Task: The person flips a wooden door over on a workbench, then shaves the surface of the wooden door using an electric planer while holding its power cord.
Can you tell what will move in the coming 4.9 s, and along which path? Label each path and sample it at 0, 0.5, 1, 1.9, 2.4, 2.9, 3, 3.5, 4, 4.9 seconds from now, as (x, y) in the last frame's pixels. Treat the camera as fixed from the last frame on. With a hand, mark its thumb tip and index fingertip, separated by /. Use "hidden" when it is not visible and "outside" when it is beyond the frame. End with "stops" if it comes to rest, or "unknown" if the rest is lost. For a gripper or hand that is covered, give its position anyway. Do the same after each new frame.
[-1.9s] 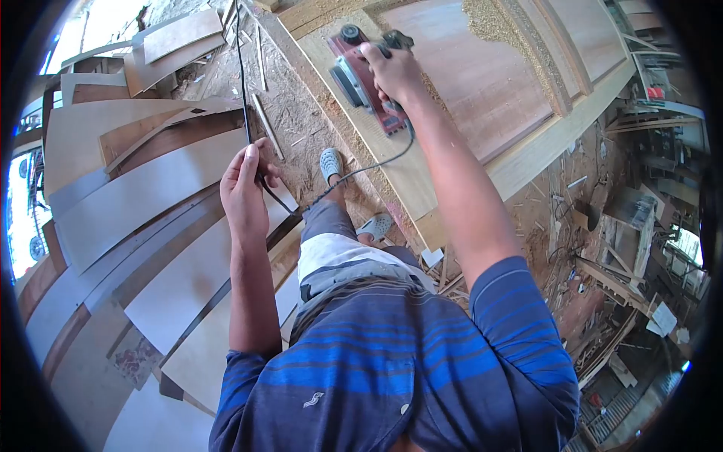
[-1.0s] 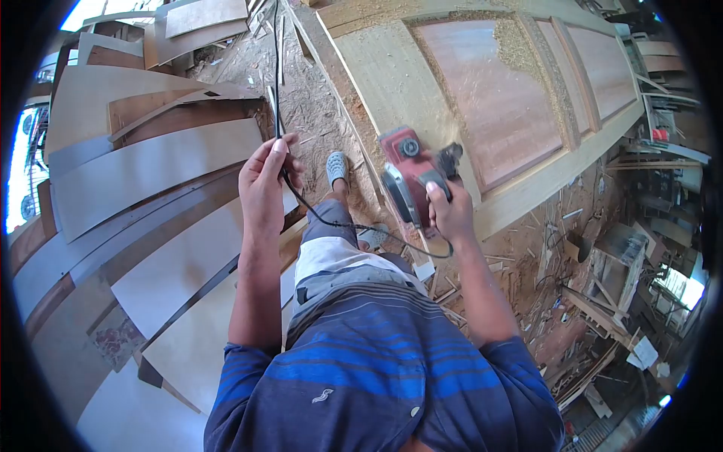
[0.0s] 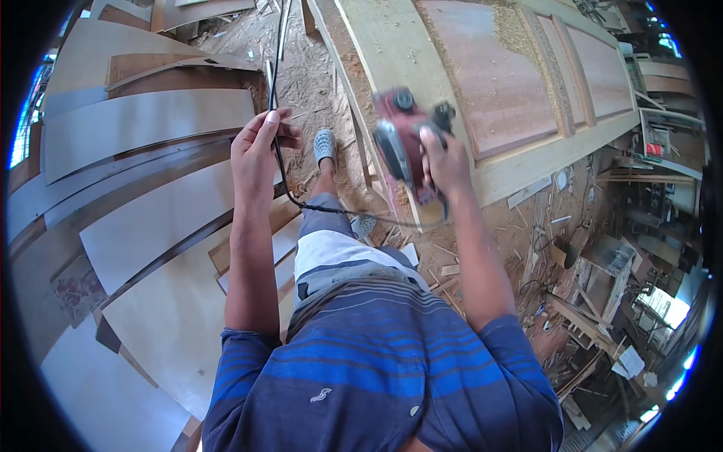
red electric planer: (407, 142) (460, 250) (440, 189) (382, 8) (443, 138) (455, 143) (443, 109) outside (411, 23) (445, 64)
black power cord: (287, 190) (359, 185) (335, 181) (291, 139) (300, 165) (333, 158) (327, 151) (317, 100) (322, 114) (343, 121)
left hand: (272, 115)/(287, 112) (346, 143)/(356, 146) (330, 137)/(338, 144) (294, 125)/(302, 134) (293, 127)/(305, 134) (330, 118)/(337, 129) (330, 120)/(338, 129) (323, 108)/(326, 115) (324, 97)/(332, 104) (343, 99)/(348, 108)
right hand: (423, 130)/(422, 153) (473, 272)/(468, 269) (447, 211)/(450, 207) outside/(391, 4) (452, 143)/(452, 139) (465, 152)/(465, 153) (452, 115)/(454, 123) outside (417, 13)/(420, 23) (456, 62)/(456, 70)

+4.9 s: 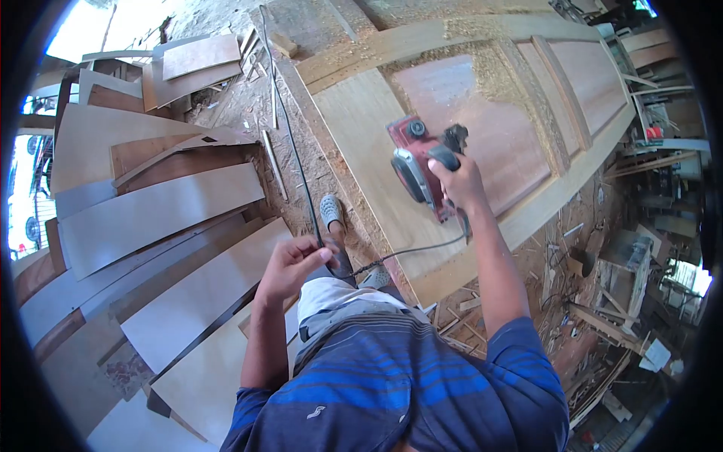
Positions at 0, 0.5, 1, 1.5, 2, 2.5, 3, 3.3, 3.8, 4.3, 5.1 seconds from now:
red electric planer: (423, 165) (357, 62) (407, 145) (446, 279) (401, 167) (357, 67) (408, 204) (429, 284) (389, 185) (345, 79) (424, 283)
black power cord: (331, 270) (314, 230) (305, 275) (339, 291) (313, 285) (304, 247) (305, 288) (319, 289) (321, 274) (316, 237) (327, 294)
left hand: (327, 252)/(334, 254) (321, 240)/(325, 244) (293, 251)/(305, 252) (317, 262)/(326, 259) (311, 265)/(319, 270) (309, 257)/(315, 263) (294, 259)/(304, 262) (300, 260)/(312, 259) (326, 253)/(333, 258) (322, 246)/(325, 254) (307, 256)/(318, 251)
right hand: (433, 164)/(435, 166) (358, 42)/(366, 56) (413, 132)/(420, 146) (454, 295)/(456, 284) (409, 164)/(414, 171) (357, 44)/(366, 63) (415, 202)/(420, 206) (434, 299)/(438, 290) (393, 182)/(400, 182) (338, 56)/(353, 75) (431, 290)/(434, 281)

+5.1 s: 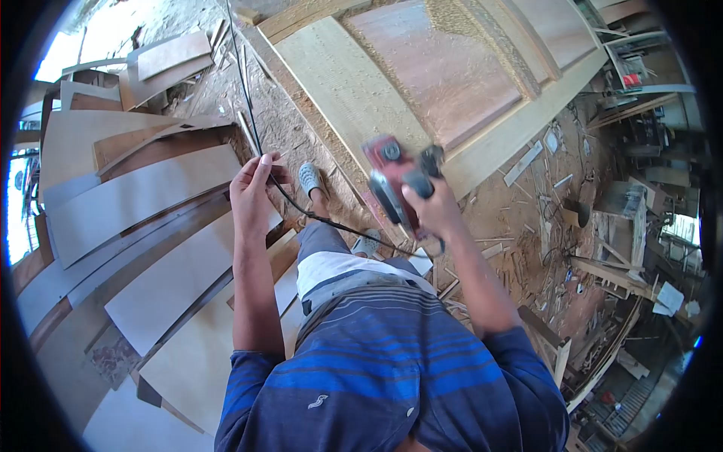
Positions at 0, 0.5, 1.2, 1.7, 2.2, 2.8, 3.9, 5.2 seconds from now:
red electric planer: (398, 185) (425, 240) (351, 136) (292, 50) (264, 17) (393, 112) (457, 246) (410, 114)
black power cord: (290, 201) (337, 223) (287, 201) (259, 149) (235, 121) (244, 163) (373, 240) (304, 168)
left hand: (266, 156)/(278, 155) (312, 178)/(319, 179) (292, 183)/(298, 191) (272, 166)/(271, 176) (248, 138)/(254, 146) (238, 147)/(247, 153) (388, 203)/(364, 207) (326, 143)/(311, 151)
right hand: (406, 189)/(409, 185) (437, 256)/(435, 255) (360, 135)/(367, 148) (297, 38)/(310, 60) outside/(278, 13) (424, 110)/(413, 127) (482, 256)/(473, 259) (435, 111)/(432, 135)

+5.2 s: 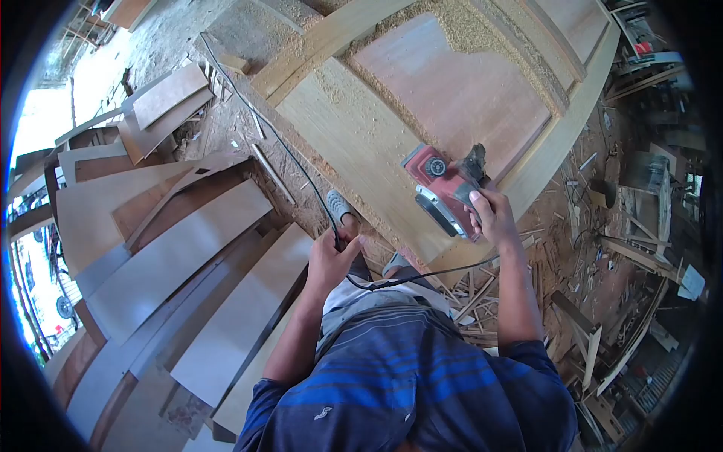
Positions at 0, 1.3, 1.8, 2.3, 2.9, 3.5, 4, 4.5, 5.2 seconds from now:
red electric planer: (445, 192) (302, 45) (407, 160) (478, 274) (485, 302) (481, 285) (451, 236) (389, 159) (289, 68)
black power cord: (348, 278) (259, 156) (246, 161) (389, 229) (389, 229) (386, 285) (360, 294) (323, 261) (244, 205)
left hand: (362, 238)/(349, 245) (281, 161)/(274, 172) (266, 173)/(246, 151) (470, 264)/(469, 256) (477, 243)/(481, 222) (352, 259)/(346, 249) (337, 272)/(327, 273) (332, 259)/(320, 260) (277, 221)/(267, 225)
right hand: (473, 191)/(469, 211) (303, 27)/(312, 44) (398, 192)/(418, 166) (460, 309)/(474, 288) (481, 324)/(490, 308) (488, 304)/(489, 287) (465, 253)/(463, 240) (402, 165)/(412, 173) (288, 52)/(304, 62)

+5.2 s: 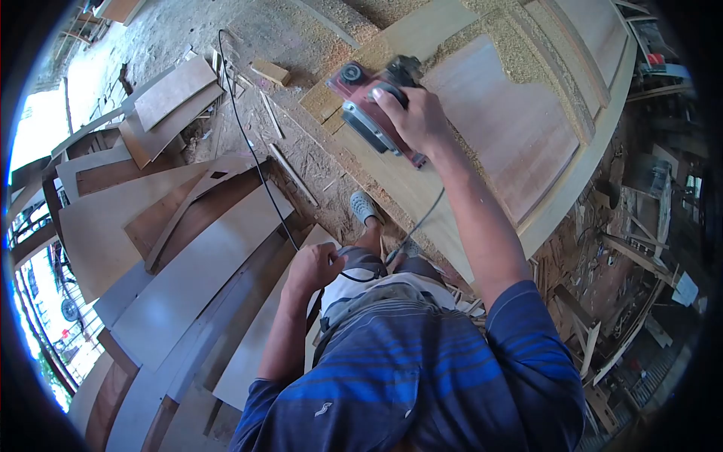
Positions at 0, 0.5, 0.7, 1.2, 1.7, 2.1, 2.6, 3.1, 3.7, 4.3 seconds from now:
red electric planer: (371, 108) (473, 165) (521, 257) (501, 312) (487, 273) (446, 205) (353, 109) (437, 145) (491, 310) (468, 270)
black power cord: (343, 275) (336, 294) (388, 303) (462, 339) (423, 339) (356, 294) (280, 232) (291, 245) (448, 333) (419, 333)
left hand: (345, 260)/(332, 262) (340, 284)/(328, 269) (366, 269)/(361, 257) (425, 298)/(420, 293) (396, 302)/(391, 294) (350, 272)/(343, 265) (301, 235)/(295, 227) (305, 233)/(300, 225) (413, 300)/(407, 293) (394, 299)/(386, 291)
right hand: (375, 94)/(382, 99) (511, 183)/(494, 183) (529, 273)/(523, 274) (505, 331)/(507, 316) (500, 291)/(500, 273) (464, 223)/(466, 216) (364, 115)/(378, 110) (468, 170)/(458, 170) (496, 334)/(499, 322) (477, 294)/(482, 284)

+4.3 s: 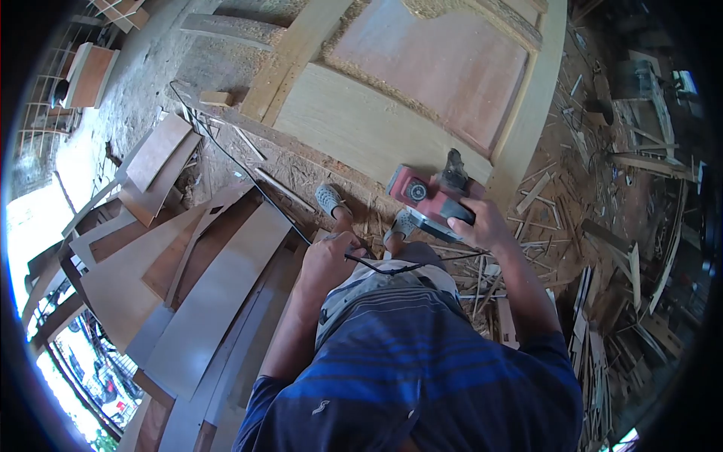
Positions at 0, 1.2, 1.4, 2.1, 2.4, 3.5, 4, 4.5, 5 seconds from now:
red electric planer: (434, 201) (226, 94) (231, 81) (281, 14) (266, 49) (233, 81) (269, 20) outside outside
black power cord: (357, 260) (218, 204) (211, 205) (177, 167) (159, 145) (157, 113) (163, 107) (178, 90) (242, 9)
left hand: (363, 253)/(354, 247) (223, 195)/(219, 191) (216, 195)/(211, 191) (176, 168)/(175, 163) (157, 141)/(156, 139) (163, 104)/(163, 101) (165, 102)/(163, 101) (171, 91)/(171, 90) (231, 6)/(227, 9)
right hand: (451, 222)/(458, 214) (227, 97)/(244, 90) (228, 79)/(245, 77) outside/(297, 5) (272, 42)/(278, 52) (233, 85)/(230, 100) (277, 6)/(279, 20) outside outside

